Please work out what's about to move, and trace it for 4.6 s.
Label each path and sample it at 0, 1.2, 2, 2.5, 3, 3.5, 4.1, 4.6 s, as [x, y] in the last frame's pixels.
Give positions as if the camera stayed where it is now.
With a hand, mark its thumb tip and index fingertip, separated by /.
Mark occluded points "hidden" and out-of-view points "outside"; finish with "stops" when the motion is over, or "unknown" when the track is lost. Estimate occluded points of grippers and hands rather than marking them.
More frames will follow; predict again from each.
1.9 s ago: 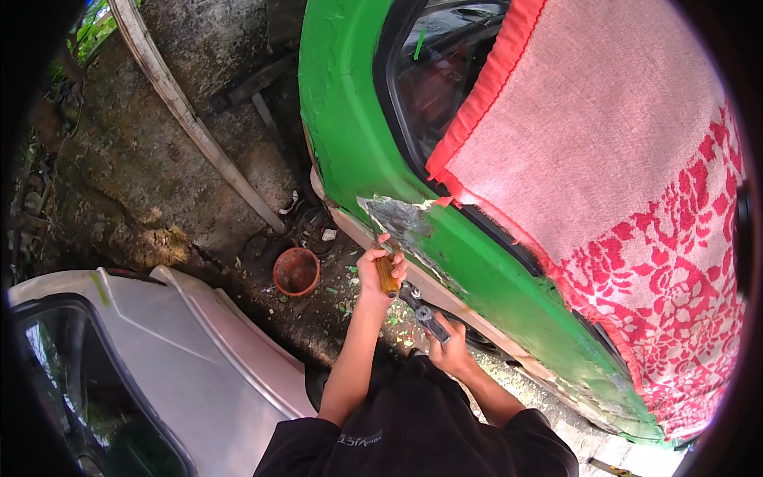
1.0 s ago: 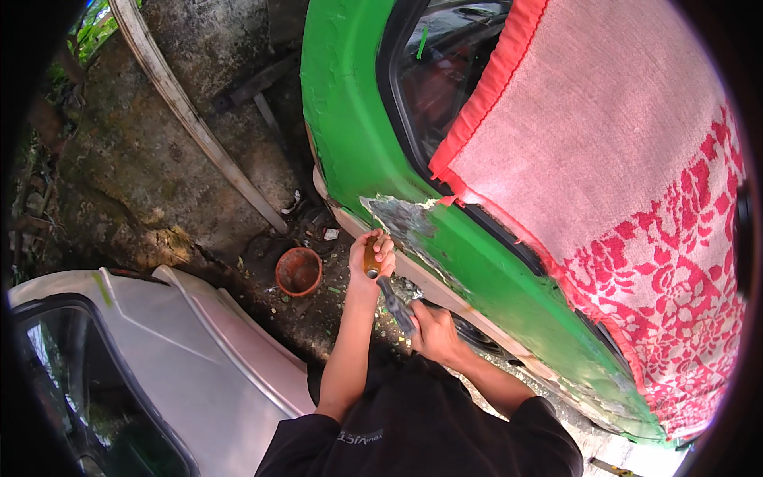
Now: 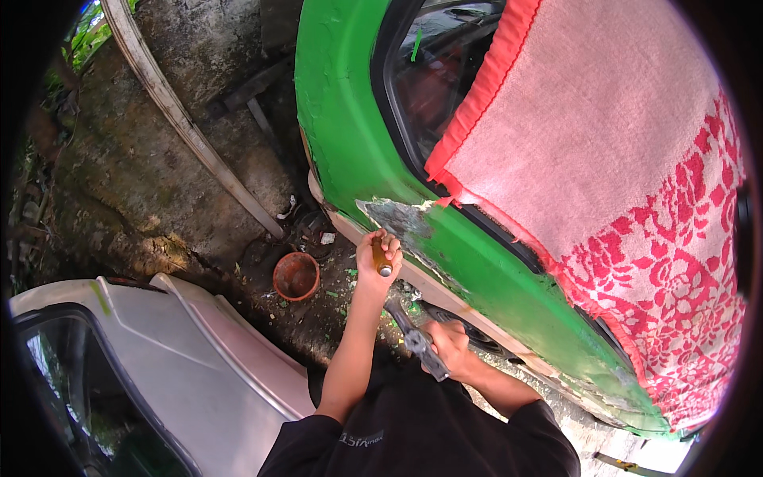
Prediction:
metal hammer: [416, 340] [408, 320] [405, 320] [417, 319] [393, 349] [397, 303] [399, 314] [420, 339]
right hand: [416, 334]/[421, 329] [419, 332]/[420, 326] [409, 332]/[416, 327] [424, 334]/[427, 325] [399, 341]/[407, 334] [408, 319]/[416, 313] [408, 322]/[413, 314] [420, 344]/[425, 338]

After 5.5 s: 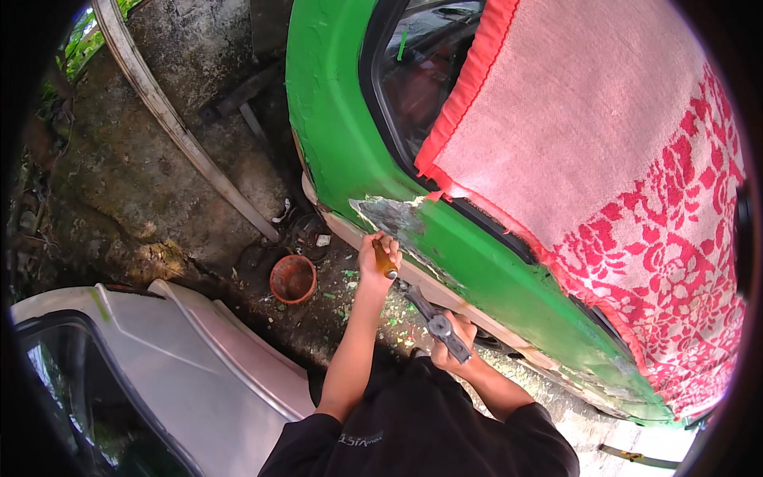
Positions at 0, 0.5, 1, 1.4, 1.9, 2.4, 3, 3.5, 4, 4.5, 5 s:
amber-handled chisel: [383, 256] [383, 262] [384, 257] [384, 255] [382, 248] [386, 243] [378, 250] [382, 244] [367, 237] [375, 245] [379, 243]
metal hammer: [439, 326] [429, 291] [423, 296] [416, 296] [440, 330] [437, 301] [436, 292] [409, 283] [429, 284] [431, 294] [404, 287]
left hand: [378, 232]/[381, 237] [377, 236]/[382, 240] [377, 230]/[382, 234] [376, 226]/[381, 232] [375, 222]/[381, 225] [376, 220]/[380, 225] [372, 223]/[376, 226] [375, 218]/[378, 222] [365, 219]/[365, 225] [372, 220]/[374, 224] [373, 217]/[376, 223]
right hand: [432, 329]/[431, 315] [429, 307]/[429, 309] [425, 315]/[424, 310] [427, 320]/[424, 302] [432, 325]/[430, 316] [430, 305]/[425, 294] [430, 306]/[430, 307] [421, 305]/[419, 297] [426, 301]/[424, 290] [423, 306]/[423, 301] [417, 309]/[414, 296]

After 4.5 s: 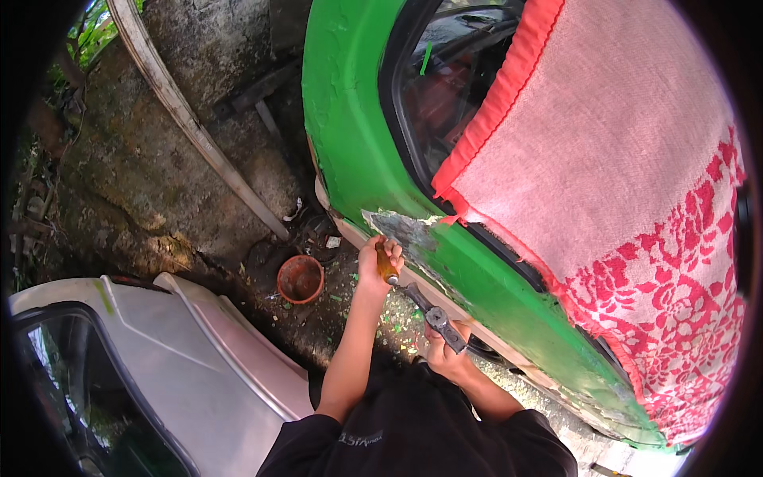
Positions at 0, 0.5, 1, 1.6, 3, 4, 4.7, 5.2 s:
amber-handled chisel: [384, 261] [388, 259] [384, 259] [381, 273] [378, 276] [388, 271] [384, 264] [379, 264]
metal hammer: [436, 317] [410, 307] [437, 322] [431, 301] [429, 305] [424, 325] [414, 321] [427, 321]
left hand: [382, 235]/[384, 240] [383, 232]/[386, 239] [381, 232]/[382, 238] [379, 246]/[382, 253] [379, 250]/[381, 258] [386, 242]/[389, 250] [384, 241]/[385, 247] [377, 240]/[378, 250]

